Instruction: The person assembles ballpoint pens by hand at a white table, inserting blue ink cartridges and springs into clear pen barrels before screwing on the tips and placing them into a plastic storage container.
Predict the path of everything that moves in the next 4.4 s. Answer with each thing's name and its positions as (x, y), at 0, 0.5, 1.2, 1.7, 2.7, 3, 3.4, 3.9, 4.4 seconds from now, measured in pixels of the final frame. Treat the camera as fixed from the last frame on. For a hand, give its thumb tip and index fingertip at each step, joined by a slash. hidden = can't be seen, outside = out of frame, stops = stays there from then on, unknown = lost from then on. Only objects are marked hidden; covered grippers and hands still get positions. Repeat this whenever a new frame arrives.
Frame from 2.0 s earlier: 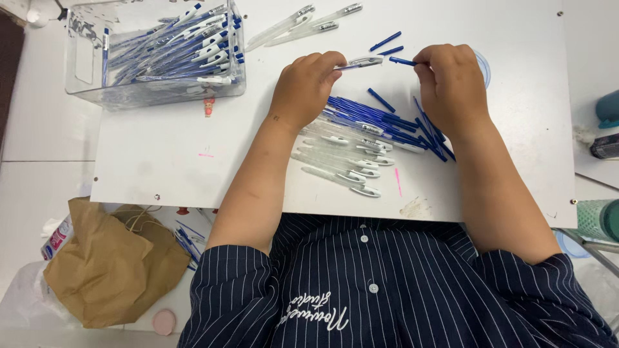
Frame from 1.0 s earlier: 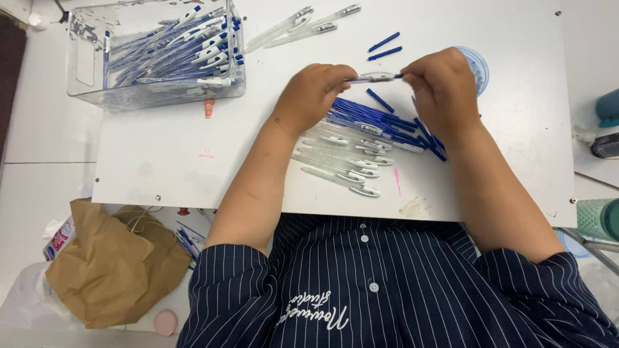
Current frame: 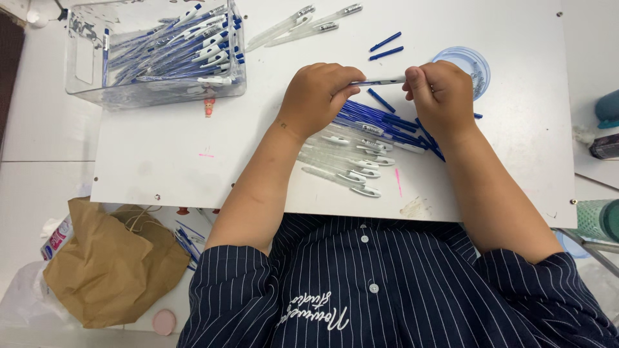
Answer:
clear pen barrel with white clip: (358, 83) (361, 86) (357, 80) (360, 84) (372, 72) (323, 19) hidden hidden hidden
left hand: (357, 86)/(362, 81) (359, 89)/(365, 84) (354, 85)/(360, 78) (358, 89)/(363, 82) (344, 83)/(351, 69) (285, 32)/(291, 25) (169, 51)/(176, 37) (316, 54)/(329, 23) (300, 55)/(294, 25)
right hand: (411, 67)/(406, 94) (413, 65)/(410, 102) (418, 66)/(412, 70) (415, 64)/(413, 76) (430, 57)/(425, 61) (482, 42)/(472, 37) (491, 42)/(486, 35) (490, 39)/(484, 32) (493, 42)/(492, 37)

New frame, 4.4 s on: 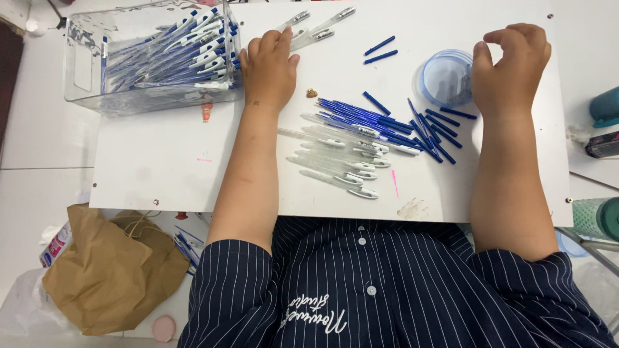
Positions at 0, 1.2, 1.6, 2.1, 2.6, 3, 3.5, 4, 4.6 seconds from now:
clear pen barrel with white clip: (286, 42) (290, 78) (329, 76) (355, 93) (360, 96) (355, 94) (349, 89) (352, 94) (354, 94)
clear pen barrel with white clip: (306, 42) (314, 73) (311, 75) stops
left hand: (295, 59)/(289, 30) (303, 80)/(295, 77) (342, 80)/(337, 73) (362, 98)/(357, 94) (363, 102)/(360, 96) (373, 95)/(373, 91) (363, 92)/(368, 86) (368, 97)/(374, 103) (369, 97)/(372, 102)
right hand: (483, 44)/(483, 40) (442, 91)/(458, 93) (427, 69)/(423, 69) (390, 94)/(389, 95) (399, 86)/(397, 91) (381, 88)/(377, 88) (368, 109)/(371, 90) (383, 91)/(386, 91) (375, 106)/(376, 91)

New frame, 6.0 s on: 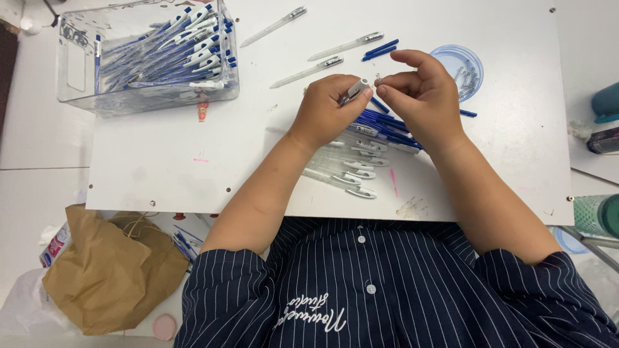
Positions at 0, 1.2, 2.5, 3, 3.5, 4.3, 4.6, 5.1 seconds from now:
clear pen barrel with white clip: (350, 93) (345, 92) (346, 87) (333, 78) (339, 81) (351, 93) (358, 98) (314, 58)
small metal spring: (377, 80) (376, 80) (375, 85) (361, 85) (365, 82) (376, 93) hidden hidden
left hand: (368, 90)/(344, 107) (369, 87)/(371, 93) (371, 91)/(372, 91) (357, 80)/(354, 83) (362, 83)/(360, 89) (340, 96)/(363, 81) (353, 97)/(369, 86) (330, 60)/(328, 48)
right hand: (380, 89)/(394, 58) (380, 92)/(385, 88) (380, 92)/(387, 87) (436, 55)/(444, 45) (379, 105)/(383, 83) (389, 93)/(383, 100) (376, 91)/(376, 101) (361, 113)/(361, 113)

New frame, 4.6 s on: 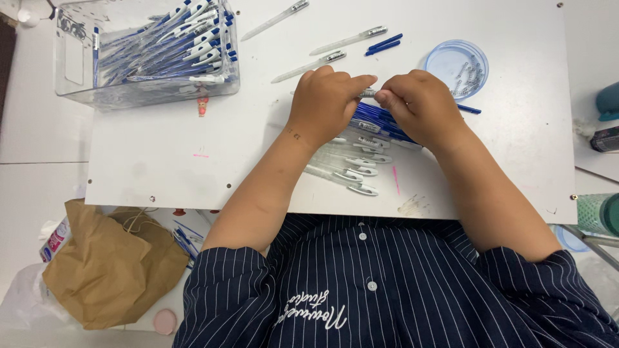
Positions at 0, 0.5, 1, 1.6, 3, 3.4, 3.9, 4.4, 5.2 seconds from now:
clear pen barrel with white clip: (360, 94) (316, 52) (327, 52) (328, 52) (341, 70) (339, 68) (339, 57) (342, 63) (345, 72)
thin blue ink refill: hidden hidden hidden (353, 89) (386, 69) (389, 65) hidden hidden hidden
left hand: (355, 93)/(372, 82) (332, 54)/(330, 42) (328, 58)/(336, 45) (329, 57)/(336, 42) (337, 75)/(349, 62) (333, 73)/(346, 59) (338, 65)/(347, 47) (340, 71)/(348, 56) (341, 77)/(354, 57)
right hand: (378, 87)/(379, 97) (363, 109)/(363, 109) (363, 106)/(364, 106) (385, 90)/(380, 91) (428, 59)/(414, 70) (432, 56)/(419, 64) (420, 57)/(411, 44) (399, 80)/(398, 80) (406, 66)/(401, 67)

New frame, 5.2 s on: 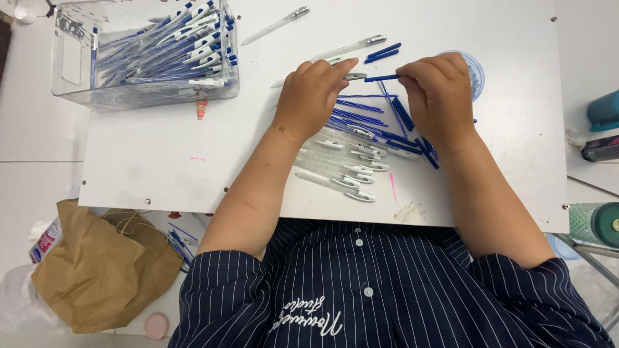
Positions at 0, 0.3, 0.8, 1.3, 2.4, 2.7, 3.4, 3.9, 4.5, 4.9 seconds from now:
clear pen barrel with white clip: (344, 77) (346, 79) (343, 80) (346, 85) (352, 86) (355, 90) (312, 58) hidden hidden hidden
clear pen barrel with white clip: hidden hidden (308, 75) (308, 75) (308, 75) (308, 75) (308, 75) (308, 75) (314, 68) (315, 63)
short blue pen plunger: (383, 77) (385, 77) (391, 73) (387, 80) (393, 83) (394, 84) hidden hidden hidden hidden
left hand: (341, 82)/(354, 63) (342, 85)/(356, 60) (347, 85)/(354, 55) (344, 92)/(350, 82) (355, 91)/(358, 79) (358, 98)/(360, 84) (308, 60)/(313, 50) (164, 26)/(168, 14) (308, 74)/(299, 77) (301, 69)/(304, 75)
right hand: (405, 73)/(400, 74) (408, 71)/(403, 70) (418, 71)/(409, 69) (405, 76)/(399, 77) (395, 76)/(393, 80) (399, 80)/(394, 80) (440, 82)/(436, 74) (457, 59)/(452, 58) (457, 73)/(462, 72) (438, 91)/(440, 91)

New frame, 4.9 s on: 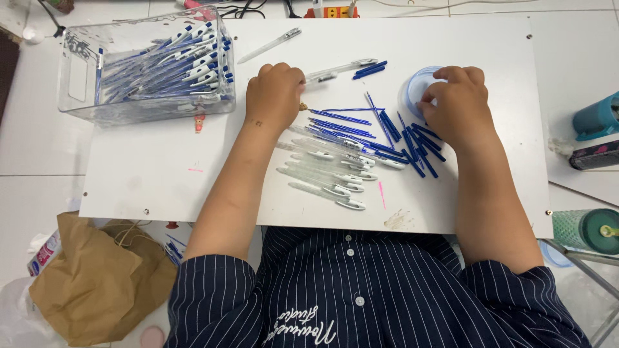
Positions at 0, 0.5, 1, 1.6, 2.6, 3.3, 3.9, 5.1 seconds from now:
clear pen barrel with white clip: (307, 81) (348, 97) (343, 101) (328, 84) (341, 96) (349, 103) (349, 104) (340, 102)
thin blue ink refill: (380, 121) (380, 121) (380, 121) (379, 108) (445, 75) (447, 74) (395, 87) hidden
left hand: (296, 85)/(298, 91) (340, 97)/(344, 95) (339, 102)/(344, 98) (328, 89)/(328, 85) (338, 100)/(340, 97) (344, 107)/(348, 101) (348, 107)/(351, 99) (341, 103)/(347, 96)
right hand: (424, 104)/(427, 105) (398, 92)/(394, 94) (391, 99)/(389, 96) (376, 106)/(384, 104) (429, 76)/(410, 78) (434, 73)/(414, 76) (385, 98)/(386, 84) (401, 99)/(400, 96)

